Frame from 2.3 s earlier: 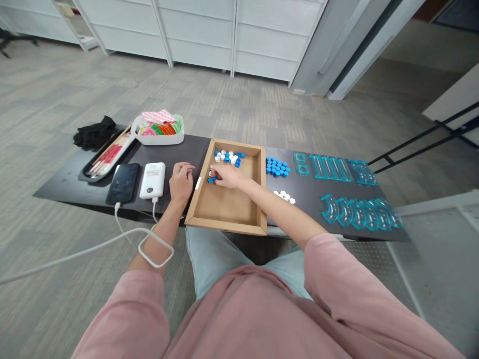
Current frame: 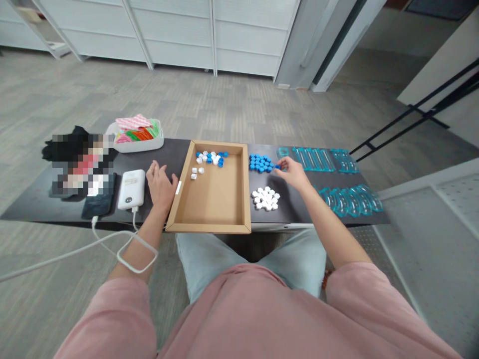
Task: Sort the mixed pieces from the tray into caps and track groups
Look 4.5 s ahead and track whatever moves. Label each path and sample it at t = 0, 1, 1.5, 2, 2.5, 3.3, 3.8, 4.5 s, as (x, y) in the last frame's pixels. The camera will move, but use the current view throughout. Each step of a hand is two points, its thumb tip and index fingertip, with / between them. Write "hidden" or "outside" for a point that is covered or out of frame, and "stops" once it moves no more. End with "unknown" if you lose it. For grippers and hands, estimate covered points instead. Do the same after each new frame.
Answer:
blue cap: (220, 164) (220, 164) (221, 163) (227, 177) (269, 177) hidden hidden hidden
white cap: (216, 162) (216, 162) (216, 162) (216, 162) (216, 162) (213, 167) (271, 168) hidden
left hand: (174, 177)/(167, 164) (176, 177)/(170, 166) (177, 176)/(173, 168) stops
right hand: (274, 170)/(276, 166) (273, 173)/(274, 172) (223, 167)/(218, 162) (226, 181)/(218, 179) (267, 180)/(270, 178) (214, 171)/(210, 170) (269, 169)/(267, 168) (251, 169)/(250, 168)

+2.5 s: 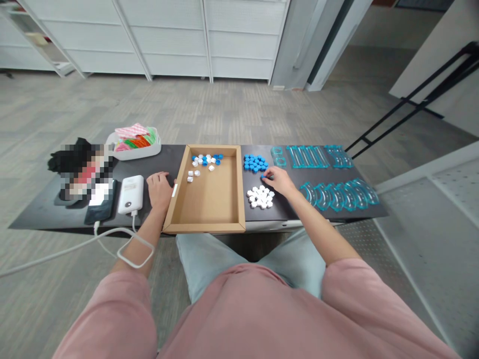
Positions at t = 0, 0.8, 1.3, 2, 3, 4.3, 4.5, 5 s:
white cap: (211, 168) (209, 170) (264, 167) hidden hidden hidden hidden hidden
white cap: (190, 179) (190, 179) (190, 179) (190, 179) (199, 184) hidden hidden hidden
white cap: (197, 173) (197, 173) (197, 173) (197, 173) (197, 173) (197, 173) (197, 173) (224, 171)
right hand: (263, 179)/(265, 177) (211, 173)/(206, 172) (263, 168)/(261, 167) (245, 169)/(244, 168) (200, 185)/(196, 183) (238, 180)/(234, 178) (206, 177)/(199, 172) (224, 176)/(221, 172)

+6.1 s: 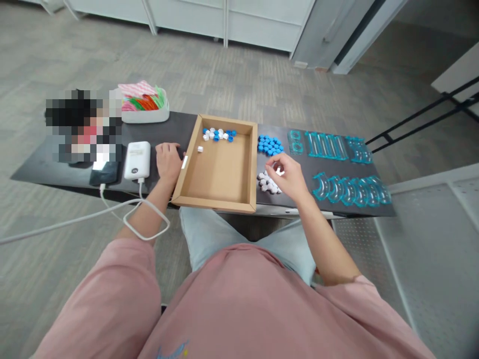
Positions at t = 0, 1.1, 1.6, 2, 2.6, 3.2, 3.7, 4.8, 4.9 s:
white cap: (200, 149) (302, 175) (293, 186) (289, 180) (288, 182) hidden hidden hidden hidden
blue cap: (230, 139) (230, 139) (230, 139) (230, 139) (230, 139) (230, 139) (237, 146) hidden hidden
right hand: (267, 167)/(267, 168) (300, 179)/(299, 174) (291, 188)/(292, 183) (289, 180)/(286, 178) (291, 180)/(294, 181) (236, 145)/(232, 141) (236, 148)/(230, 146) (253, 143)/(249, 139) (240, 138)/(234, 134)

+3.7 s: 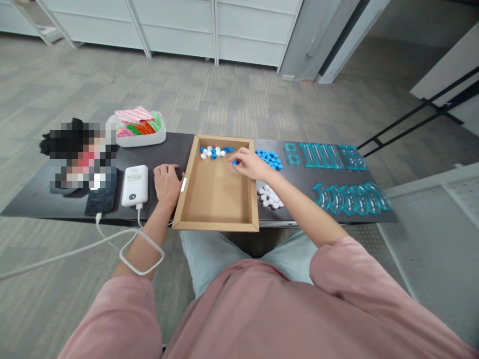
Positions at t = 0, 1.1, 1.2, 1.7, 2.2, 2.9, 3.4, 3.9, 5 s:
blue cap: (226, 150) (226, 150) (226, 150) (226, 152) (256, 144) (281, 155) (277, 159) hidden hidden
blue cap: (231, 150) (231, 150) (231, 150) (231, 150) (231, 150) (231, 150) (231, 150) (231, 150) (279, 141)
right hand: (234, 165)/(228, 163) (250, 158)/(246, 154) (237, 154)/(231, 150) (228, 157)/(225, 155) (253, 148)/(247, 145) (278, 156)/(280, 154) (270, 171)/(270, 156) (247, 157)/(242, 151) (274, 147)/(273, 140)

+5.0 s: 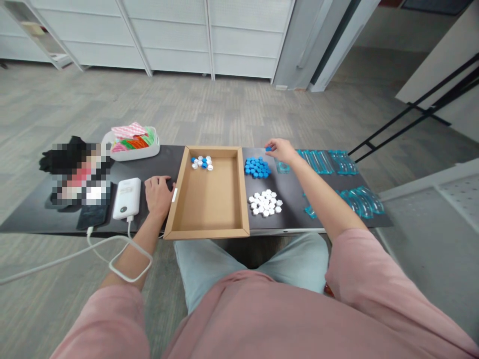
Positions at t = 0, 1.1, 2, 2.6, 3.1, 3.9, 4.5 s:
white cap: (210, 168) (210, 168) (278, 187) (279, 193) (279, 197) (281, 198) (277, 197)
right hand: (264, 155)/(264, 148) (213, 163)/(210, 162) (276, 189)/(274, 188) (261, 179)/(258, 178) (280, 197)/(281, 195) (280, 195)/(278, 193) (275, 193)/(272, 184)

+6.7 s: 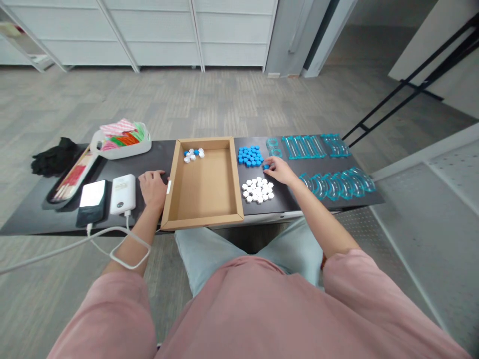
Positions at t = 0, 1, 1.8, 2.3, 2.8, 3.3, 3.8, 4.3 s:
white cap: (201, 155) (201, 155) (249, 160) (278, 177) (269, 179) hidden hidden hidden
white cap: hidden hidden (196, 157) (196, 157) (196, 157) (196, 157) (196, 157) (262, 159)
right hand: (265, 171)/(263, 163) (223, 156)/(220, 153) (245, 162)/(246, 160) (274, 178)/(280, 176) (272, 178)/(274, 177) (236, 168)/(236, 167) (197, 161)/(194, 160) (260, 162)/(261, 159)

